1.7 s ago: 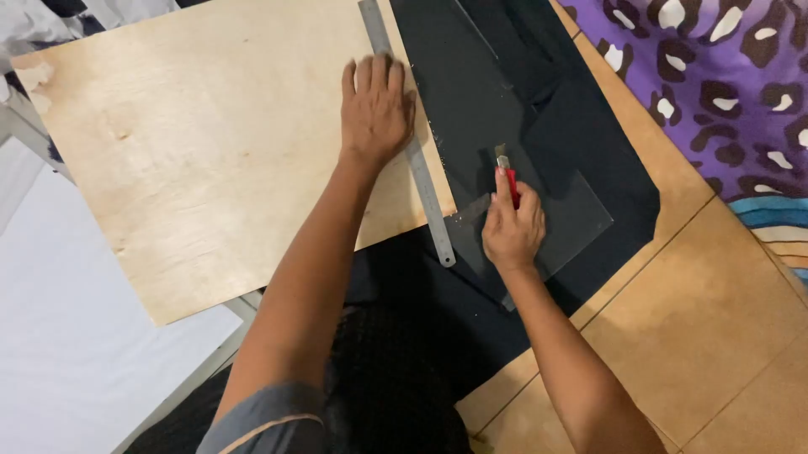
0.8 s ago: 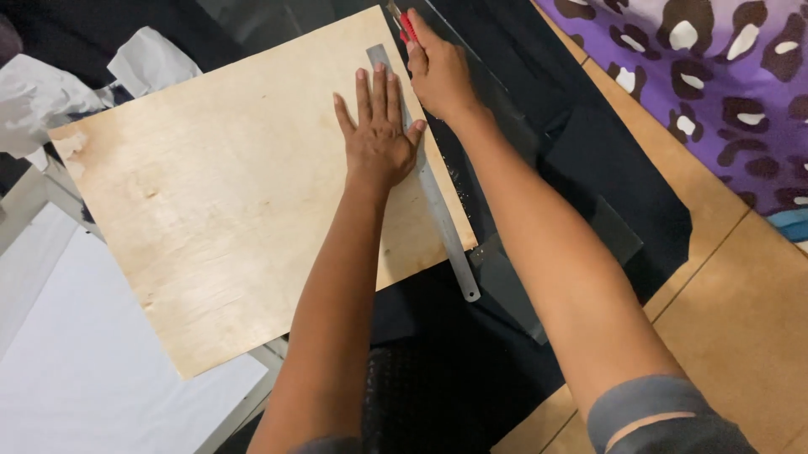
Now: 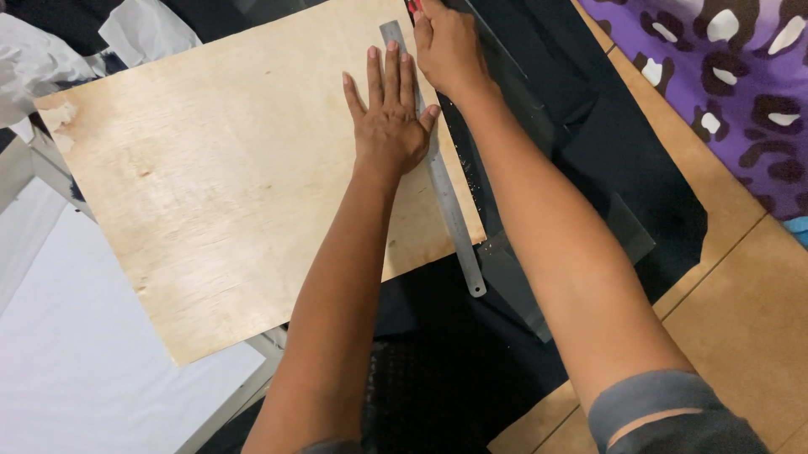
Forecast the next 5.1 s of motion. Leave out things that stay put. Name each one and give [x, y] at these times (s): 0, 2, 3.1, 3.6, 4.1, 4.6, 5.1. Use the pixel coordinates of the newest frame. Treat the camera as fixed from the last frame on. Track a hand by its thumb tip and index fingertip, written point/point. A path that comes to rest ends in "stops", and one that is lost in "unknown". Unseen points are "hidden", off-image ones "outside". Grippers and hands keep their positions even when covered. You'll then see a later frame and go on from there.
red utility knife: [413, 6] hidden [419, 32] [422, 37] [425, 42] [428, 47] [430, 58]

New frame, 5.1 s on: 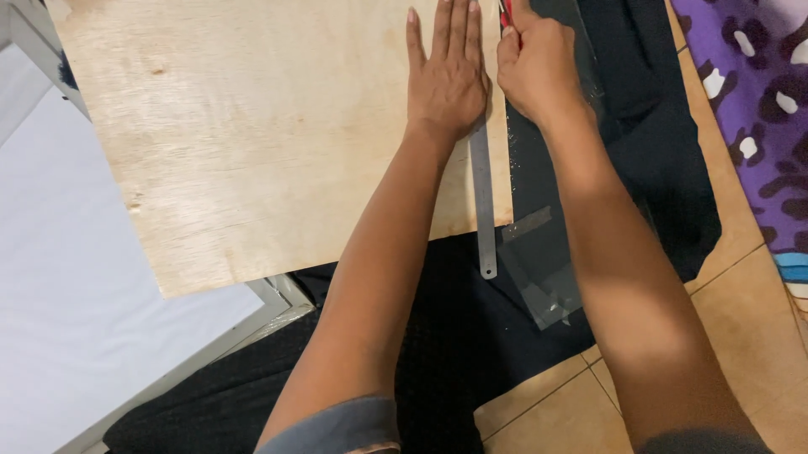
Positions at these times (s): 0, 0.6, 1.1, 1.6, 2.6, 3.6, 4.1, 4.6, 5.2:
red utility knife: [506, 15] [506, 33] [507, 50] [508, 60] [509, 81] [515, 79] [516, 78] [504, 78] [510, 67]
right hand: [507, 29]/outside [509, 48]/[516, 8] [510, 66]/[517, 27] [510, 77]/[518, 40] [509, 99]/[519, 61] [512, 95]/[525, 61] [512, 92]/[524, 58] [499, 96]/[514, 54] [507, 82]/[520, 45]

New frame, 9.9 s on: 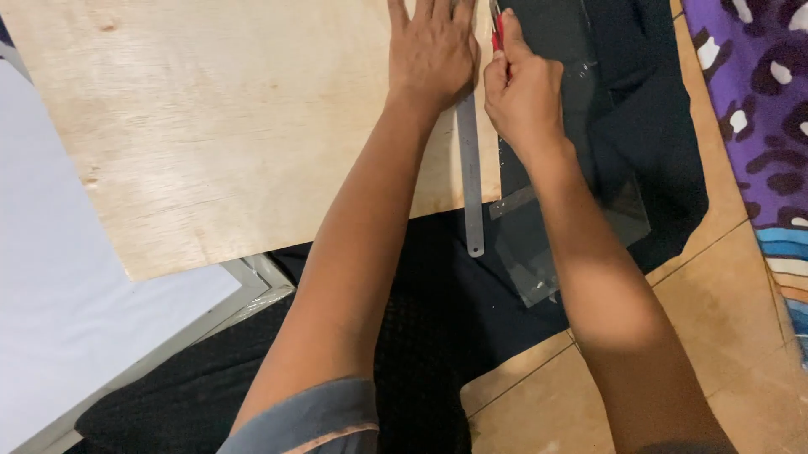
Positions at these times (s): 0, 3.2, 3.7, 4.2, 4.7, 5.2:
red utility knife: [497, 35] [500, 87] [501, 93] [504, 131] [504, 138] [508, 127]
steel ruler: [466, 106] [466, 106] [466, 106] [466, 106] [466, 106] [475, 153]
right hand: [499, 55]/[507, 10] [508, 111]/[510, 66] [508, 114]/[509, 71] [510, 154]/[513, 114] [507, 160]/[517, 122] [507, 145]/[519, 108]

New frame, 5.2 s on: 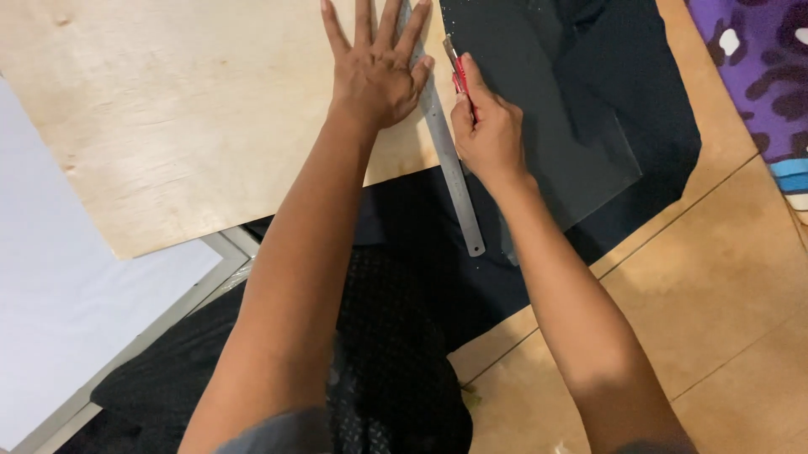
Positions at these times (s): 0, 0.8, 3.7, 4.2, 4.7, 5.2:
red utility knife: [460, 79] [462, 91] [496, 173] [460, 81] stops
left hand: [432, 55]/outside [430, 53]/[424, 1] [426, 57]/[422, 15] [428, 51]/[423, 5] [427, 52]/[422, 11] [428, 54]/[422, 13]
right hand: [462, 99]/[467, 57] [463, 111]/[469, 71] [490, 186]/[498, 152] [454, 98]/[462, 63] stops

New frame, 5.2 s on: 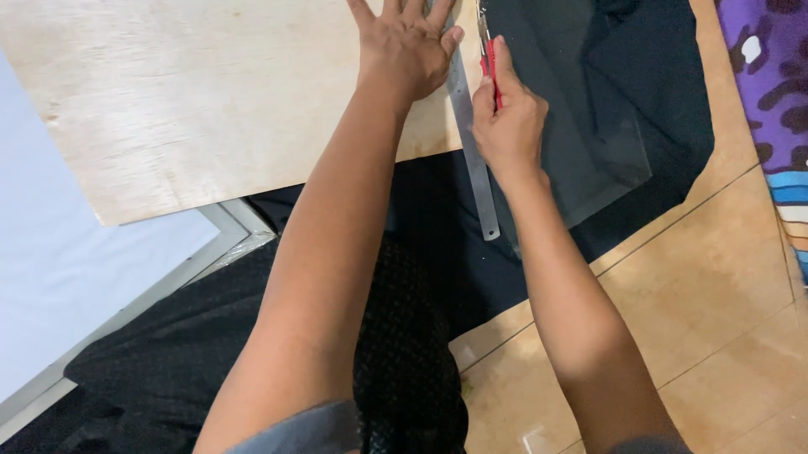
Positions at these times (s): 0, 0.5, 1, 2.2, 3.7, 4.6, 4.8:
red utility knife: [489, 62] [484, 62] [487, 66] [489, 55] [489, 30] [498, 25] [490, 30]
right hand: [480, 79]/[496, 41] [473, 78]/[490, 36] [480, 82]/[494, 44] [481, 72]/[497, 34] [482, 44]/[496, 3] [488, 42]/[503, 2] [482, 45]/[496, 6]

